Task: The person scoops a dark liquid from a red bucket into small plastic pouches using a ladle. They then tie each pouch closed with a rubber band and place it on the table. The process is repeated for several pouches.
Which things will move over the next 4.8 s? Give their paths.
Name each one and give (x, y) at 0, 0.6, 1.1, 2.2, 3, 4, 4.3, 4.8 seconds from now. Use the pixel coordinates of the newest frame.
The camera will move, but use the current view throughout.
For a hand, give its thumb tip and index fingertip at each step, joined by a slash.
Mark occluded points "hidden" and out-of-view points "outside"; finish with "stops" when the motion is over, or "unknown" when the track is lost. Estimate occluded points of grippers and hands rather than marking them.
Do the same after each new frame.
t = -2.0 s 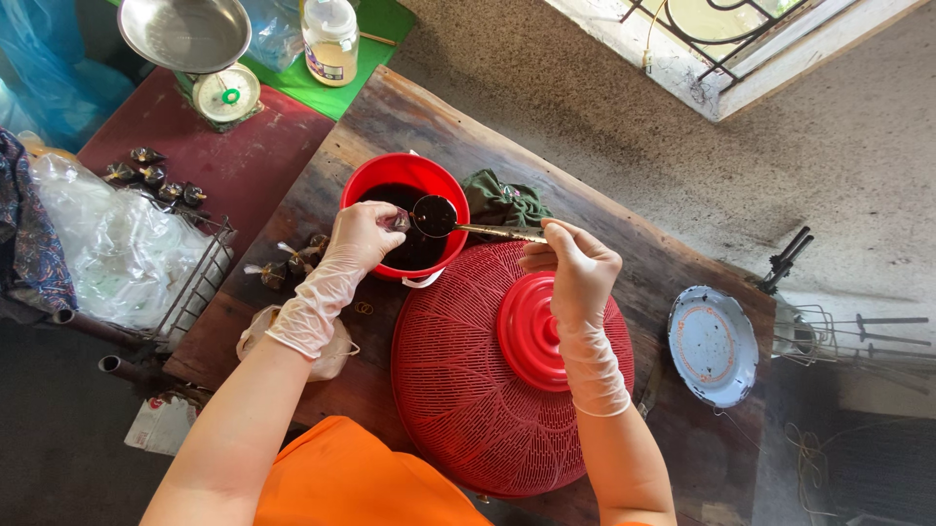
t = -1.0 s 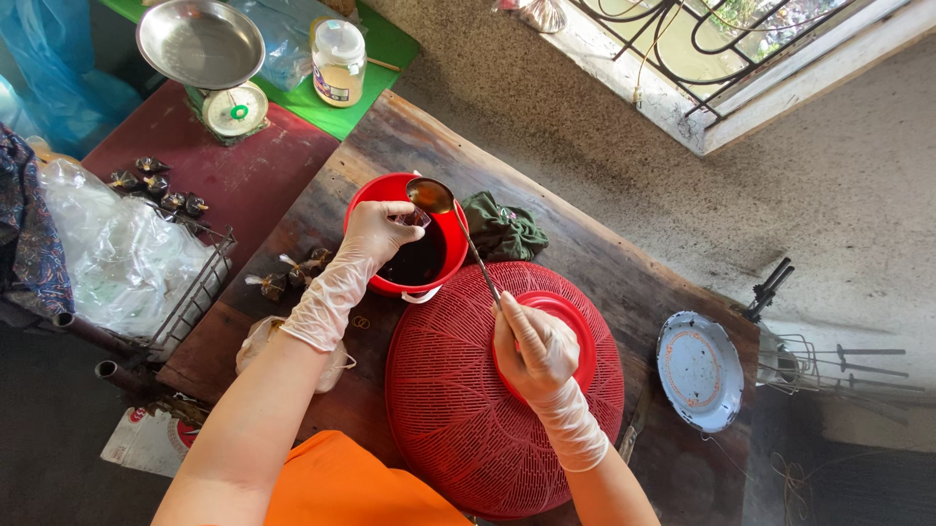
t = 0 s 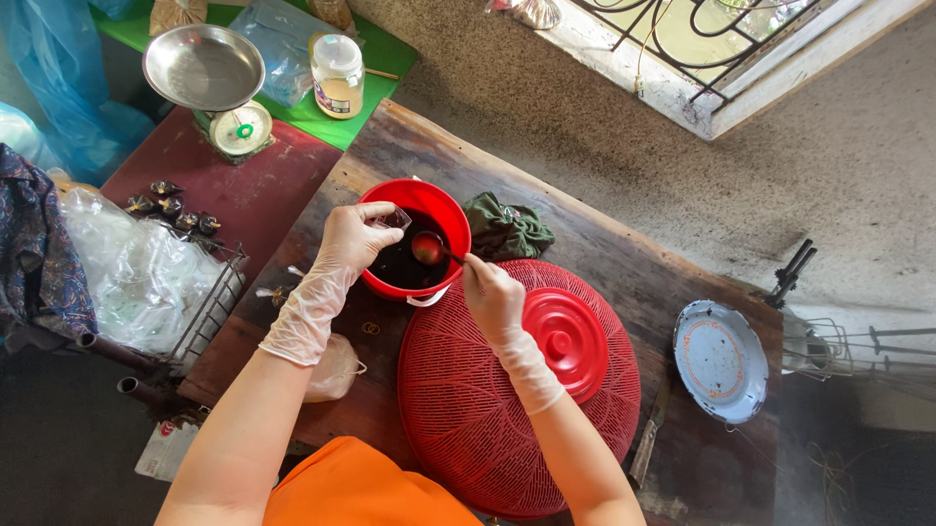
metal ladle: (445, 254) (465, 232) stops
small clear plastic pouch: (392, 221) (409, 226) (419, 226) (424, 258) (404, 252) (402, 260) (414, 264) (407, 255)
left hand: (399, 235)/(396, 210) (415, 241)/(414, 217) (417, 241)/(417, 234) (416, 251)/(410, 248) (406, 232)/(400, 226) (418, 279)/(412, 233) (409, 253)/(403, 246) (400, 225)/(392, 226)
right hand: (466, 266)/(467, 255) (427, 239)/(418, 237) (437, 223)/(431, 231) (434, 235)/(434, 229) (408, 252)/(409, 251) (419, 242)/(417, 239) (420, 241)/(421, 238) (414, 251)/(417, 251)

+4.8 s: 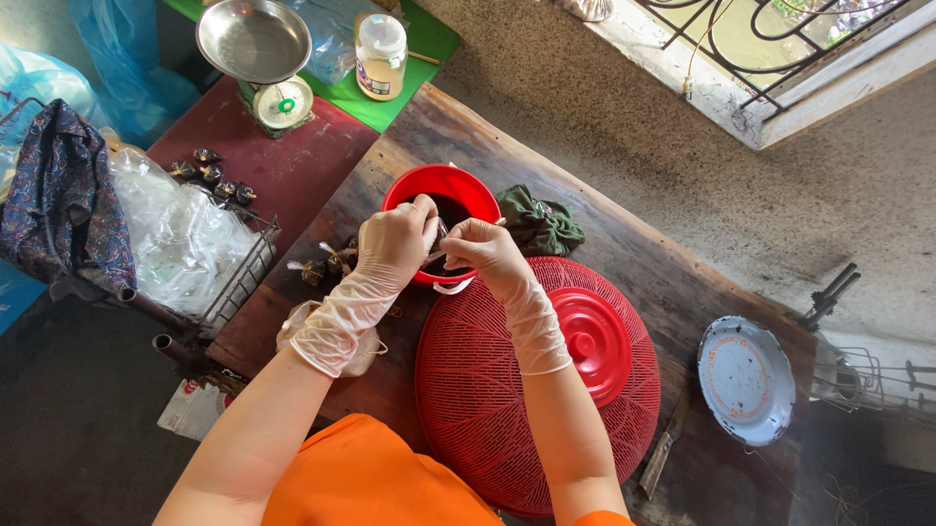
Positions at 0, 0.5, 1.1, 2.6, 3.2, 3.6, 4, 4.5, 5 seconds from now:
small clear plastic pouch: (439, 244) (433, 230) (428, 242) (433, 238) (426, 247) (419, 249) (381, 250) (355, 273) (367, 271)
left hand: (435, 214)/(427, 214) (422, 215)/(415, 218) (420, 238)/(411, 238) (430, 231)/(423, 220) (441, 238)/(431, 211) (434, 240)/(429, 225) (397, 227)/(390, 219) (365, 258)/(355, 251) (377, 266)/(371, 256)
right hand: (447, 241)/(449, 242) (454, 231)/(448, 234) (441, 230)/(447, 233) (439, 230)/(438, 221) (439, 230)/(439, 223) (431, 227)/(439, 221) (420, 313)/(418, 307) (408, 314)/(413, 312) (405, 306)/(411, 296)

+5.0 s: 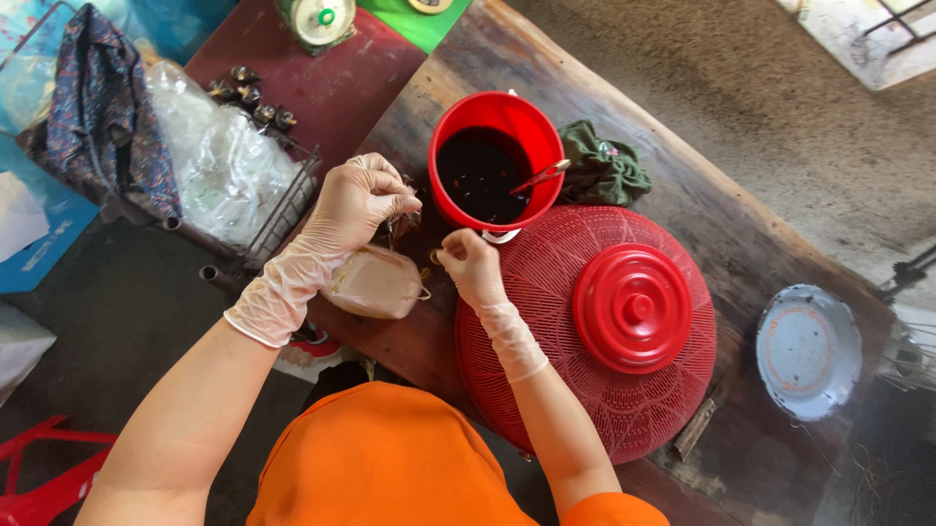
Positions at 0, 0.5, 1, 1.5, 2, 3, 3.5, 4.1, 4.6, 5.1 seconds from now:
small clear plastic pouch: (404, 215) (475, 221) (501, 237) (578, 202) (606, 177) (505, 194) (477, 209) (494, 197) (477, 194) (494, 183)
yellow rubber band: (436, 257) (538, 209) (588, 233) (704, 229) (702, 213) (554, 202) (547, 186) (539, 169) (515, 202) (563, 178)
left hand: (414, 210)/(408, 198) (497, 213)/(496, 201) (513, 219)/(518, 201) (584, 166)/(567, 170) (599, 140)/(574, 153) (514, 160)/(499, 165) (476, 174)/(476, 184) (474, 164)/(502, 159) (470, 149)/(468, 160) (485, 142)/(476, 159)
right hand: (443, 252)/(449, 243) (506, 201)/(522, 183) (548, 221)/(542, 228) (608, 240)/(593, 269) (593, 224)/(571, 239) (536, 189)/(521, 187) (491, 198)/(489, 178) (507, 190)/(510, 180) (496, 214)/(492, 224) (552, 199)/(539, 138)

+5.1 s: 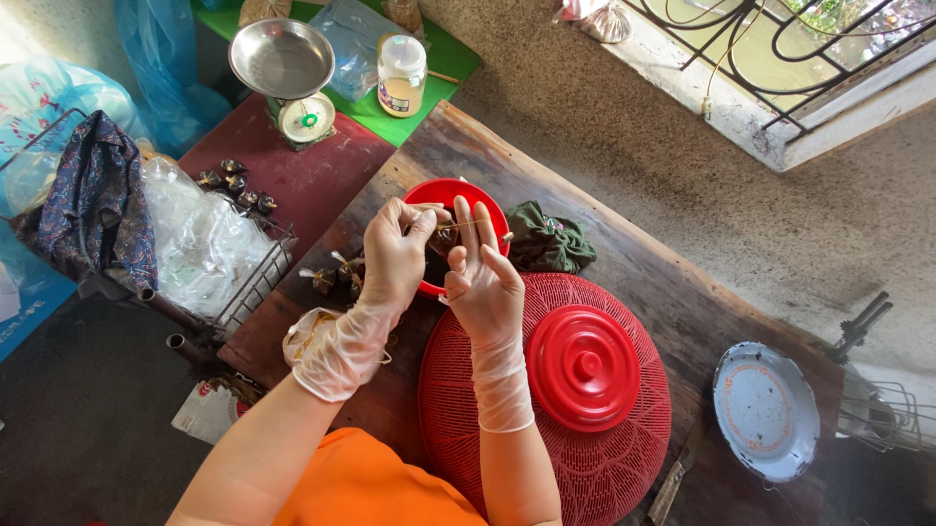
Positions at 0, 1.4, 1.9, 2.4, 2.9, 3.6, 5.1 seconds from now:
small clear plastic pouch: (442, 243) (445, 267) (450, 253) (456, 254) (447, 249) (385, 252) (374, 260)
yellow rubber band: (462, 224) (432, 240) hidden hidden hidden hidden hidden
left hand: (433, 211)/(426, 224) (433, 216)/(430, 223) (445, 270)/(430, 256) (442, 305)/(465, 264) (410, 261)/(426, 256) (385, 256)/(386, 226) (325, 313)/(312, 323)
right hand: (488, 253)/(477, 207) (461, 241)/(445, 253) (475, 220)/(459, 234) (486, 224)/(471, 239) (486, 223)/(463, 236) (412, 243)/(403, 237) (397, 278)/(395, 280)

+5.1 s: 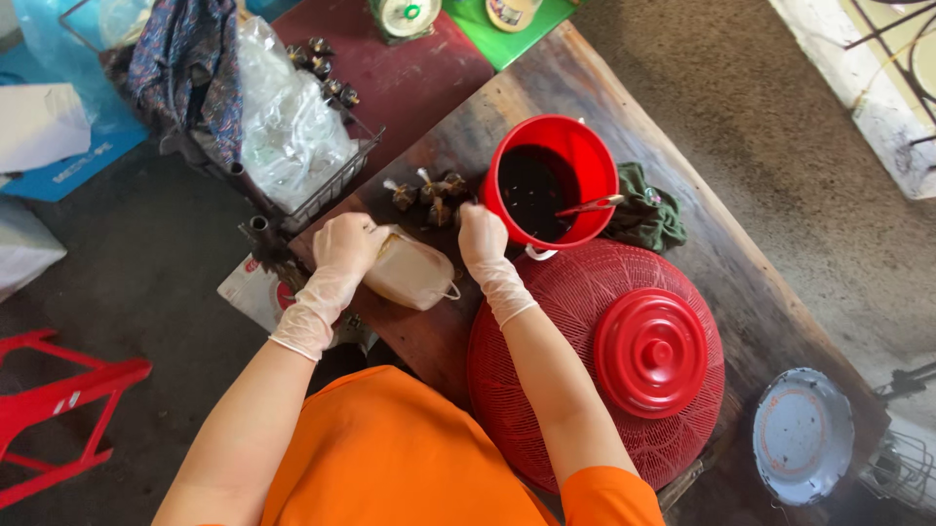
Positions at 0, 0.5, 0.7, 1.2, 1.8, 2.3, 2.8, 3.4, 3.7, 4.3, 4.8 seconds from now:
small clear plastic pouch: hidden hidden hidden (436, 249) (484, 231) (500, 230) (490, 256) (526, 283) (501, 258) (493, 213) (508, 210)
left hand: (389, 230)/(372, 237) (392, 222)/(395, 231) (394, 220)/(397, 230) (421, 218)/(403, 179) (482, 230)/(475, 233) (494, 218)/(478, 248) (516, 221)/(525, 214) (530, 207)/(523, 223) (531, 253)/(513, 237) (481, 191)/(488, 185) (503, 206)/(512, 199)
right hand: (466, 211)/(463, 212) (401, 273)/(415, 268) (413, 271)/(418, 264) (447, 252)/(434, 246) (506, 222)/(505, 225) (521, 208)/(518, 224) (506, 241)/(519, 213) (541, 245)/(536, 234) (529, 237)/(522, 225) (501, 218)/(496, 206) (513, 208)/(526, 214)

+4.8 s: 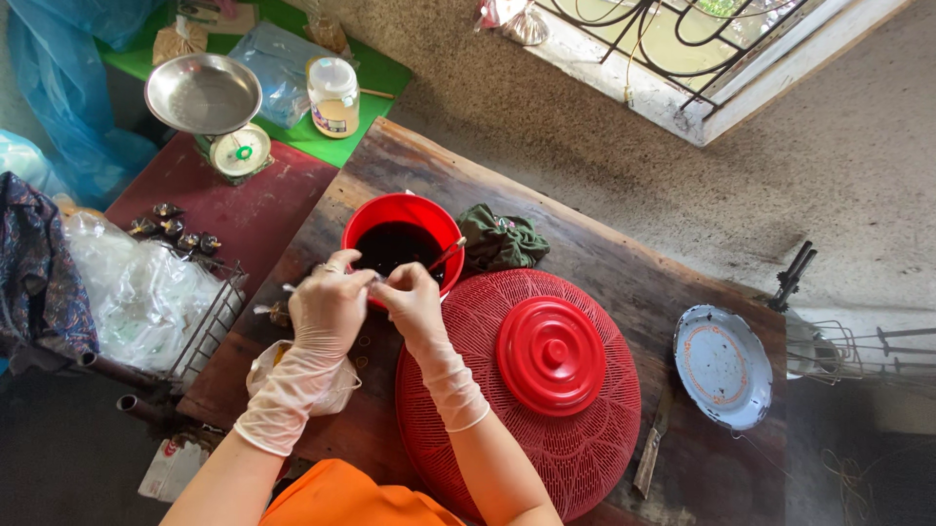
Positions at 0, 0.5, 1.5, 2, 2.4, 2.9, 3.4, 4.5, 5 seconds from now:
metal ladle: (445, 256) (445, 256) (444, 258) (422, 271) (401, 255) (410, 269) (417, 251) (450, 258) (448, 244)
small clear plastic pouch: (373, 286) (385, 282) (332, 272) (325, 277) (328, 278) (338, 274) (341, 270) (375, 253) (398, 254)
left hand: (364, 285)/(370, 277) (372, 289)/(379, 266) (321, 254)/(328, 248) (316, 264)/(325, 255) (324, 268)/(328, 259) (328, 274)/(339, 259) (342, 276)/(340, 254) (380, 264)/(380, 241) (402, 267)/(403, 246)
right hand: (377, 283)/(392, 283) (387, 281)/(393, 261) (450, 251)/(469, 233) (433, 272)/(437, 267) (413, 266)/(419, 263) (424, 257)/(430, 258) (440, 273)/(440, 257) (514, 249)/(503, 246) (527, 251)/(515, 241)

